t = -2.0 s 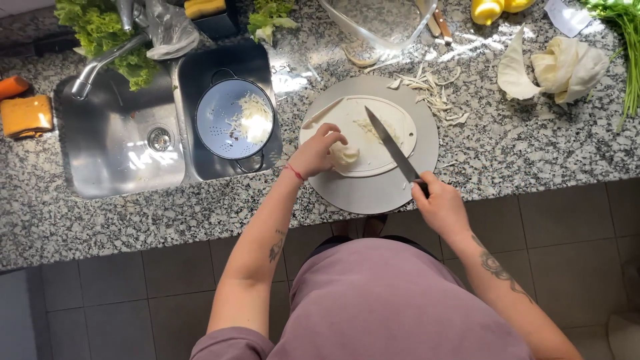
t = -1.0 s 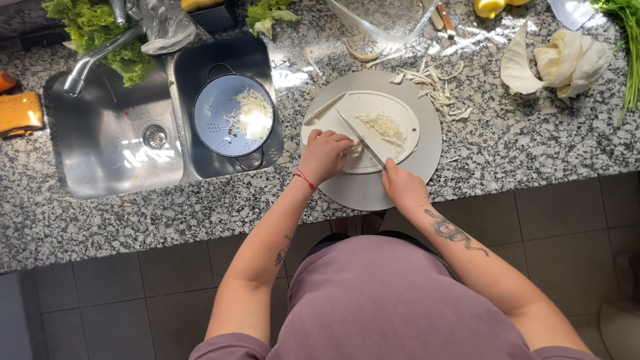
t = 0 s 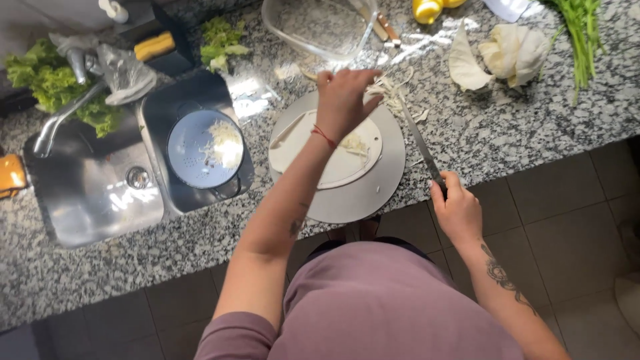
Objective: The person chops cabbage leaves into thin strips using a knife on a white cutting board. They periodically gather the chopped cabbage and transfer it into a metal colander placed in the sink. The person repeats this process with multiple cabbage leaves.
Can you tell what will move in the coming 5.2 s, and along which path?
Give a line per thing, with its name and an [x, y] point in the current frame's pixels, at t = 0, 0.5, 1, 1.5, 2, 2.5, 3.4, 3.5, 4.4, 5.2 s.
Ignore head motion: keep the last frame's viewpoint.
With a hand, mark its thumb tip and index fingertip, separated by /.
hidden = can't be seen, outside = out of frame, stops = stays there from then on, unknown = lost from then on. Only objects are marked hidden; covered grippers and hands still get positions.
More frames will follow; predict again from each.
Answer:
large black-handled knife: [422, 145] [376, 148] [360, 154] [348, 165] [328, 147] [344, 158] [343, 157] [340, 158] [330, 152] [341, 157]
rolled cabbage piece: [310, 162] [306, 160] [316, 166] [324, 162] [322, 160] [327, 161] [324, 162] [323, 161] [322, 161] [326, 163]
left hand: [377, 100]/[380, 74] [308, 169]/[301, 159] [310, 157]/[310, 149] [322, 166]/[323, 156] [320, 165]/[321, 155] [327, 158]/[322, 150] [320, 169]/[326, 153] stops
right hand: [432, 184]/[440, 178] [393, 180]/[400, 172] [379, 186]/[384, 180] [372, 190]/[374, 185] [347, 170]/[351, 172] [364, 186]/[370, 188] [366, 185]/[371, 184] [365, 185]/[370, 186] [354, 177]/[357, 180] [365, 182]/[369, 185]

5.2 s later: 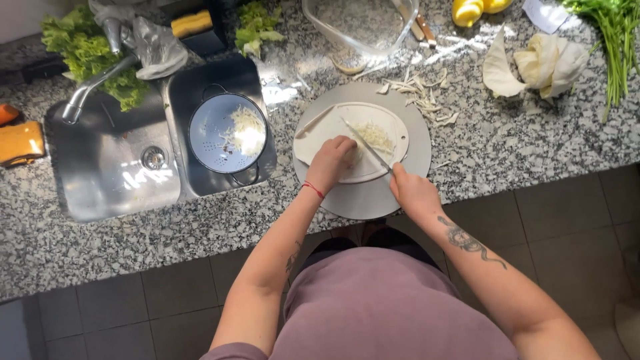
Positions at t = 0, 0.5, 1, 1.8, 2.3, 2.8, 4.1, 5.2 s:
right hand: [394, 178]/[398, 181] [387, 176]/[389, 171] [398, 182]/[401, 182] [388, 174]/[390, 177] [391, 177]/[394, 177] [380, 175]/[384, 173] [391, 182]/[394, 180] [385, 174]/[389, 176]

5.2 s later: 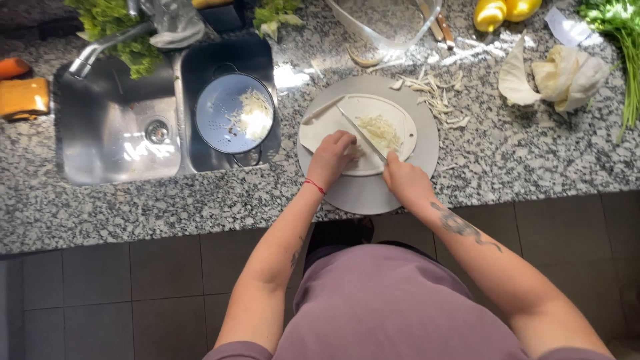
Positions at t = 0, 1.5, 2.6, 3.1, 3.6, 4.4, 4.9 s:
large black-handled knife: [367, 140] [364, 147] [372, 147] [365, 141] [355, 134] [357, 139] [364, 152]
right hand: [389, 167]/[392, 170] [388, 173]/[391, 176] [393, 172]/[400, 175] [385, 166]/[389, 167] [374, 163]/[377, 163] [374, 166]/[378, 166] [382, 174]/[388, 177]

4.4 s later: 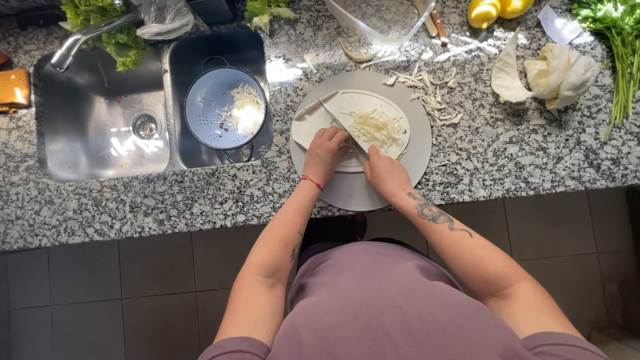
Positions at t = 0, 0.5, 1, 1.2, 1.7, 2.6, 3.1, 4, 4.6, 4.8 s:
large black-handled knife: [350, 135] [358, 148] [375, 137] [368, 146] [366, 128] [365, 146] [364, 127] [362, 132] [361, 131] [372, 135]
left hand: [348, 147]/[346, 141] [348, 148]/[343, 142] [359, 143]/[355, 138] [353, 141]/[352, 139] [351, 141]/[350, 140] [350, 140]/[350, 140] [349, 142]/[350, 139] [341, 138]/[343, 136] [335, 135]/[338, 130] [311, 113]/[308, 100]
right hand: [367, 162]/[372, 163] [375, 171]/[381, 174] [396, 164]/[400, 168] [389, 174]/[394, 177] [385, 159]/[389, 157] [382, 171]/[387, 172] [379, 161]/[384, 157] [378, 161]/[384, 161] [376, 163]/[384, 162] [388, 167]/[395, 168]

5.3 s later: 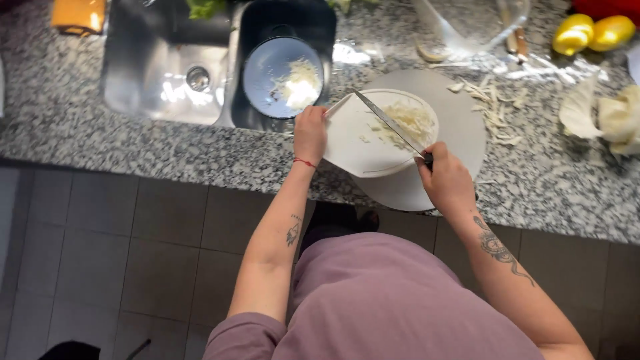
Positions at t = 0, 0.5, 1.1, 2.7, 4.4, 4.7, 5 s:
large black-handled knife: [394, 127] [250, 108] [250, 95] [430, 162] stops
white cutting board: [378, 133] [242, 91] [218, 76] [410, 146] [399, 146] stops
pile of shredded cabbage: [405, 124] [270, 85] [299, 83] stops
pointed cabbage leaf: [579, 110] [579, 110] [579, 110] [579, 110] [509, 131] [442, 105] [452, 115]
left hand: [326, 113]/[328, 114] [190, 70]/[192, 77] [163, 35]/[162, 42] [387, 122]/[390, 106] [310, 86]/[296, 69] [311, 66]/[312, 61] [383, 96]/[386, 97]
right hand: [419, 161]/[428, 158] [268, 125]/[266, 118] [255, 116]/[262, 114] [477, 164]/[481, 152] [516, 143]/[538, 135] [455, 109]/[462, 97] [475, 118]/[484, 112]

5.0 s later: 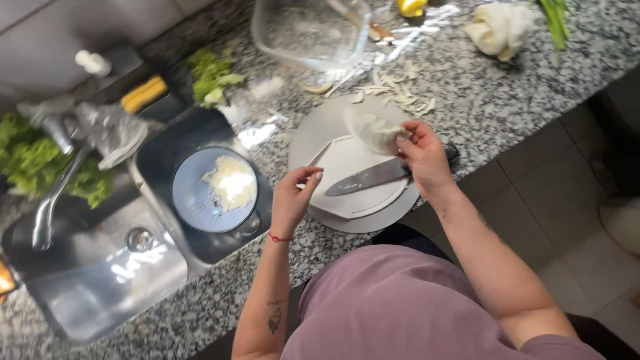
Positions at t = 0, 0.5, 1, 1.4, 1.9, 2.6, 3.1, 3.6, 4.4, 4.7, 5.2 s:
large black-handled knife: [385, 173] [385, 173] [385, 173] [385, 173] [385, 173] [385, 173] [385, 173] [385, 173] [395, 171] [391, 162] [417, 150]
pointed cabbage leaf: [376, 132] [432, 66] stops
bundle of cabbage leaves: [501, 30] [501, 30] [518, 27] [529, 27] [502, 45] stops
curved cabbage leaf: hidden hidden [556, 10] [559, 25] [558, 36] [567, 18] [496, 85] stops
cupped cabbage leaf: hidden hidden [519, 15] [528, 13] [495, 21] [500, 28] [421, 114] [358, 174] [353, 211] [359, 212] [370, 171]
left hand: [319, 174]/[320, 170] [421, 128]/[420, 124] [501, 73]/[521, 50] [526, 35]/[519, 5] [507, 33]/[471, 20] [516, 47]/[491, 24] [437, 140]/[418, 105] [340, 177]/[357, 159] [344, 196]/[359, 198] [353, 198]/[364, 196] [369, 183]/[365, 175]
right hand: [400, 137]/[403, 127] [497, 70]/[516, 39] [551, 36]/outside [565, 36]/outside [567, 35]/[569, 15] [578, 13]/outside [486, 80]/[486, 50] [404, 174]/[384, 151] [418, 182]/[408, 168] [430, 177]/[422, 164] [442, 172]/[438, 173]

